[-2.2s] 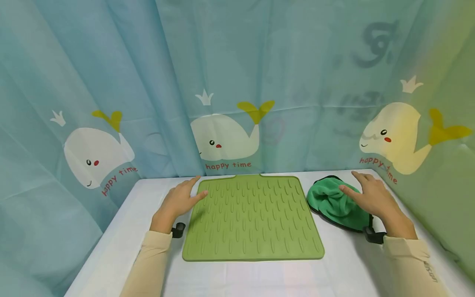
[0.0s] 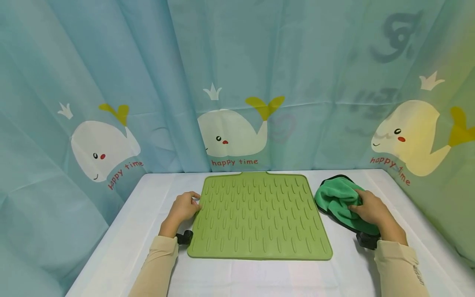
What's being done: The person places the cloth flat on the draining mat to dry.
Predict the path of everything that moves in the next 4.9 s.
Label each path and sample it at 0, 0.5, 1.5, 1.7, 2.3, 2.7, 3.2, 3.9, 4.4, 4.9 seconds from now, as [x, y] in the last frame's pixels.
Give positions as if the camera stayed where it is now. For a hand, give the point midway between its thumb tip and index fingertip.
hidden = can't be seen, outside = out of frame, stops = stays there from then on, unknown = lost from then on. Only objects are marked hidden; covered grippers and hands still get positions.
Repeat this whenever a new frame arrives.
green cloth with black trim: [342, 202] [342, 203] [340, 195] [337, 192] [327, 186] [316, 185] [292, 189] [270, 195] [263, 199] [258, 205]
right hand: [353, 200] [355, 199] [353, 180] [353, 176] [345, 170] [333, 170] [308, 176] [284, 182] [275, 186] [269, 196]

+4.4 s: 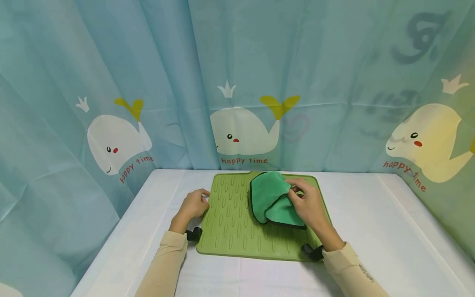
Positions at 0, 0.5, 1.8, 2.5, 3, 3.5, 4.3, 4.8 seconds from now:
left hand: [207, 200] [207, 200] [238, 211] [246, 212] [233, 198] [228, 203] [224, 209] [227, 213]
right hand: [286, 186] [280, 196] [290, 219] [296, 210] [307, 206] [307, 211] [313, 217] [312, 219]

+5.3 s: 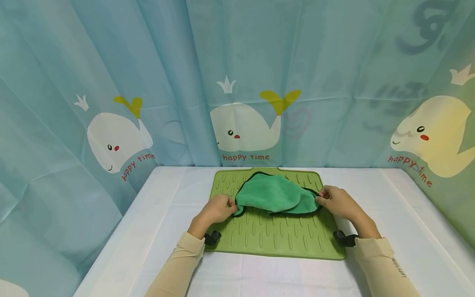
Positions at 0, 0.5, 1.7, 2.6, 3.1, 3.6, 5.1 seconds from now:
green cloth with black trim: [274, 194] [272, 194] [270, 199] [270, 199] [265, 195] [260, 194] [258, 192]
left hand: [233, 212] [226, 210] [234, 192] [242, 188] [234, 186] [228, 184] [225, 183]
right hand: [318, 201] [321, 192] [320, 200] [318, 209] [316, 192] [310, 182] [300, 187]

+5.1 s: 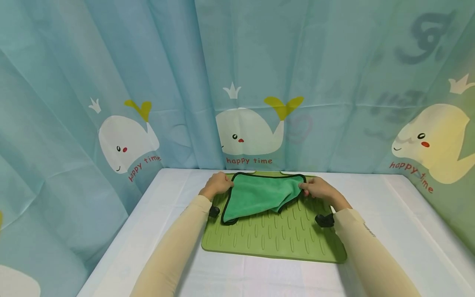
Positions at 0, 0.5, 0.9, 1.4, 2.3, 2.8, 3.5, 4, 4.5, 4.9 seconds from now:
green cloth with black trim: [260, 194] [260, 194] [260, 194] [261, 193] [261, 192] [263, 191] [266, 199] [267, 199] [269, 200] [269, 206]
left hand: [229, 185] [228, 186] [223, 200] [221, 219] [221, 211] [218, 201] [220, 211] [224, 213] [218, 209] [217, 218]
right hand: [302, 190] [300, 191] [297, 208] [285, 213] [285, 209] [300, 200] [305, 210] [308, 225] [320, 214] [320, 230]

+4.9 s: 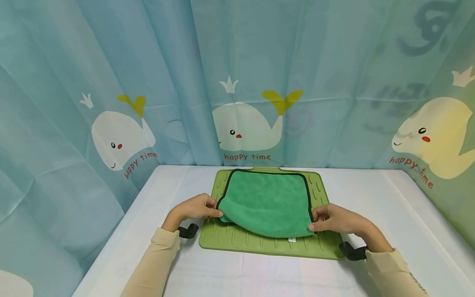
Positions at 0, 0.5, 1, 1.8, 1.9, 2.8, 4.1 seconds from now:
right hand: [318, 227] [315, 234] [326, 236] [323, 232] [323, 234] [317, 226] [318, 228]

